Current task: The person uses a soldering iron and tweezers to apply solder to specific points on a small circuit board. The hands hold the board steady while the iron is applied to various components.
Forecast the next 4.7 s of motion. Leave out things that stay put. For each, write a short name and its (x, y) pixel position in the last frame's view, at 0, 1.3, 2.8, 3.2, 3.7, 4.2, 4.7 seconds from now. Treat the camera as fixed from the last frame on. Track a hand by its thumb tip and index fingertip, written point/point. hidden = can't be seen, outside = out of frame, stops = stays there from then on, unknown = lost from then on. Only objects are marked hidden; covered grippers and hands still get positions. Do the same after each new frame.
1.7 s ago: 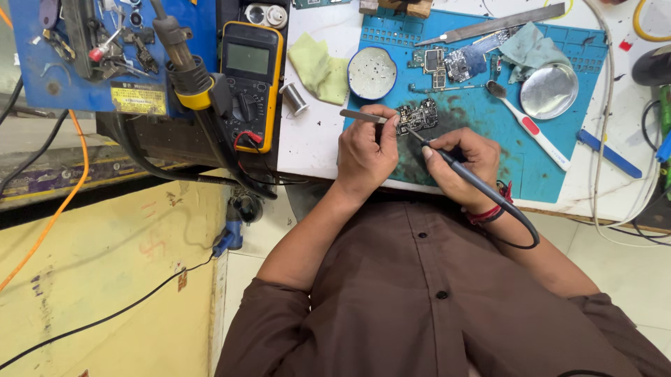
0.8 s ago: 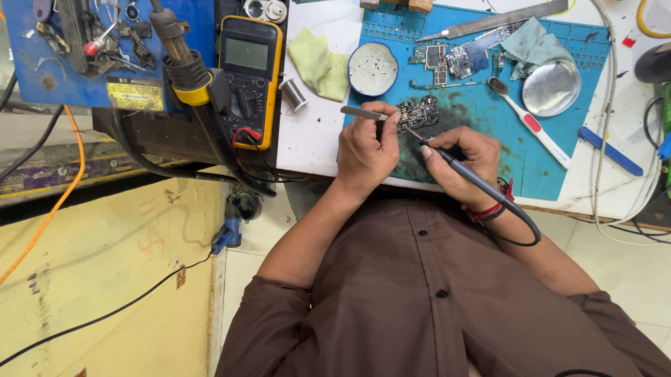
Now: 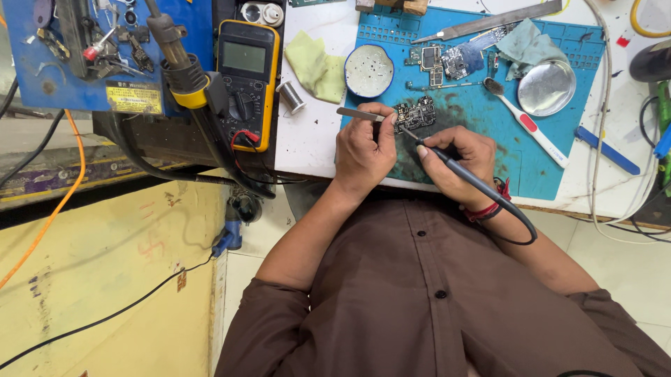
grey-handled soldering iron: (457, 169) (497, 134) (501, 150) (498, 152) (473, 165) (456, 163) (455, 162)
metal tweezers: (363, 115) (365, 111) (364, 119) (364, 121) (374, 114) (358, 101) (359, 104)
small black circuit board: (414, 114) (418, 110) (414, 115) (416, 116) (415, 110) (406, 99) (406, 103)
right hand: (426, 148)/(432, 144) (487, 112)/(468, 104) (475, 114)/(455, 105) (482, 114)/(472, 98) (440, 139)/(448, 135) (423, 139)/(434, 138) (424, 142)/(433, 141)

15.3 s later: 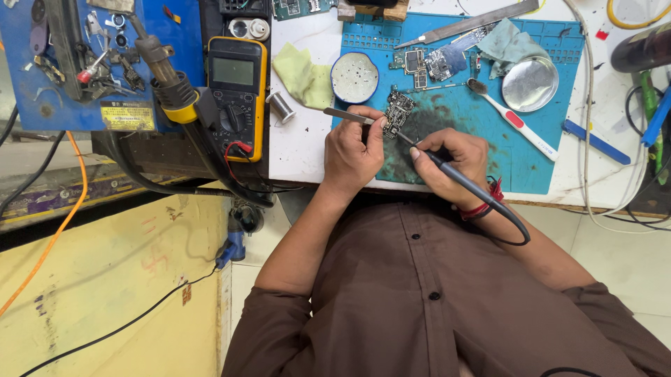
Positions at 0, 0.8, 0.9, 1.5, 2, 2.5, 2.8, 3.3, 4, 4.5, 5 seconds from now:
grey-handled soldering iron: (451, 172) (451, 170) (451, 170) (449, 171) (450, 170) (457, 169) (483, 168) outside (552, 215) (429, 189) (424, 173)
metal tweezers: (350, 116) (350, 115) (350, 116) (350, 116) (351, 114) (352, 114) (356, 110) (348, 114) (336, 119) stops
small black circuit board: (397, 112) (397, 111) (398, 112) (397, 112) (399, 111) (401, 117) (406, 127) stops
left hand: (383, 119)/(377, 118) (383, 119)/(377, 117) (383, 118)/(377, 117) (383, 118)/(377, 118) (383, 118)/(378, 116) (385, 121)/(380, 119) (390, 132)/(353, 128) (320, 209)/(284, 13) (412, 87)/(394, 107) (445, 104)/(436, 112) (430, 105)/(422, 104)
right hand: (417, 149)/(425, 148) (417, 147)/(425, 147) (417, 147)/(425, 147) (416, 148)/(425, 146) (417, 150)/(423, 148) (423, 143)/(424, 130) (459, 126)/(460, 113) outside (447, 217)/(572, 149) (369, 217)/(440, 116) (372, 192)/(435, 101)

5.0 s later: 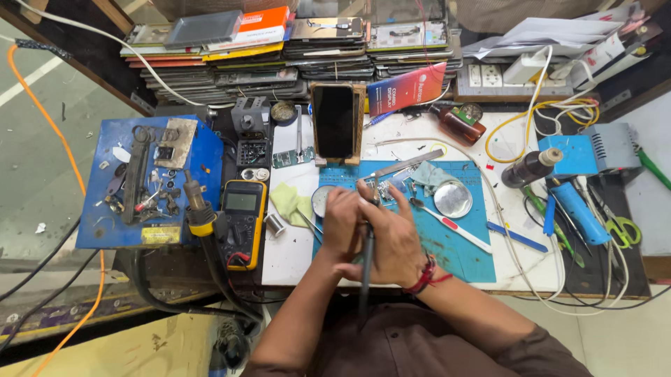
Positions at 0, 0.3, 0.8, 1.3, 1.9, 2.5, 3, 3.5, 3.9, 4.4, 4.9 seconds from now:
grey-handled soldering iron: (369, 246) (411, 236) (412, 245) (416, 247) (427, 244) (428, 232) (414, 248) (401, 261) (407, 261) stops
metal tweezers: (309, 223) (309, 223) (309, 223) (324, 241) (321, 234) (316, 231) (366, 235) (340, 241) (319, 232) (319, 229) (323, 228)
yellow-green cloth: (290, 204) (290, 204) (290, 204) (291, 204) (284, 214) (287, 233) stops
left hand: (374, 208)/(369, 208) (337, 247)/(341, 229) (318, 256)/(331, 238) (314, 245)/(320, 242) (317, 244)/(319, 233) (329, 236)/(328, 229) (357, 250)/(357, 232) (344, 251)/(349, 239) (340, 235)/(342, 225) (346, 231)/(344, 227) (348, 231)/(345, 229)
right hand: (336, 266)/(366, 199) (382, 238)/(399, 196) (387, 237)/(397, 205) (393, 235)/(401, 207) (407, 224)/(411, 201) (418, 222)/(411, 199) (387, 244)/(395, 217) (384, 242)/(379, 235) (383, 246)/(389, 226) (384, 245)/(389, 242) (380, 249)/(386, 246)

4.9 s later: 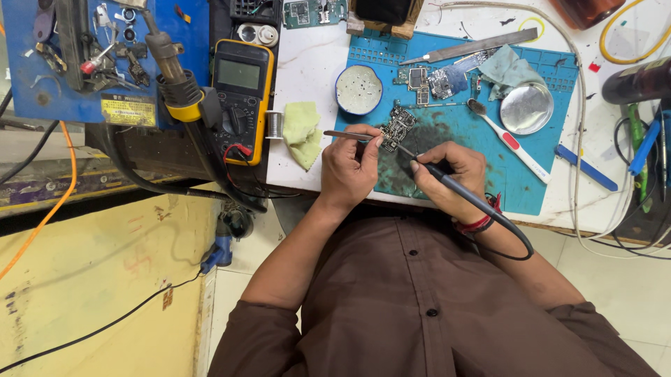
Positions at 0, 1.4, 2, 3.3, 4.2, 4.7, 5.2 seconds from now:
grey-handled soldering iron: (451, 183) (442, 184) (443, 184) (449, 180) (451, 169) (499, 137) (498, 152)
metal tweezers: (351, 135) (347, 134) (346, 135) (367, 193) (384, 171) (365, 158) (365, 161)
small black circuit board: (397, 127) (393, 127) (392, 127) (391, 174) (400, 139) (404, 150) (404, 150)
left hand: (380, 137)/(376, 134) (375, 138)/(372, 135) (375, 137)/(371, 135) (383, 169)/(386, 149) (394, 158)/(399, 139) (370, 151)/(395, 155) (375, 161)/(395, 164)
right hand: (416, 164)/(423, 161) (412, 166)/(419, 163) (411, 165)/(418, 161) (409, 168)/(454, 116) (424, 149)/(454, 110) (569, 134)/(483, 88) (485, 137)/(471, 103)

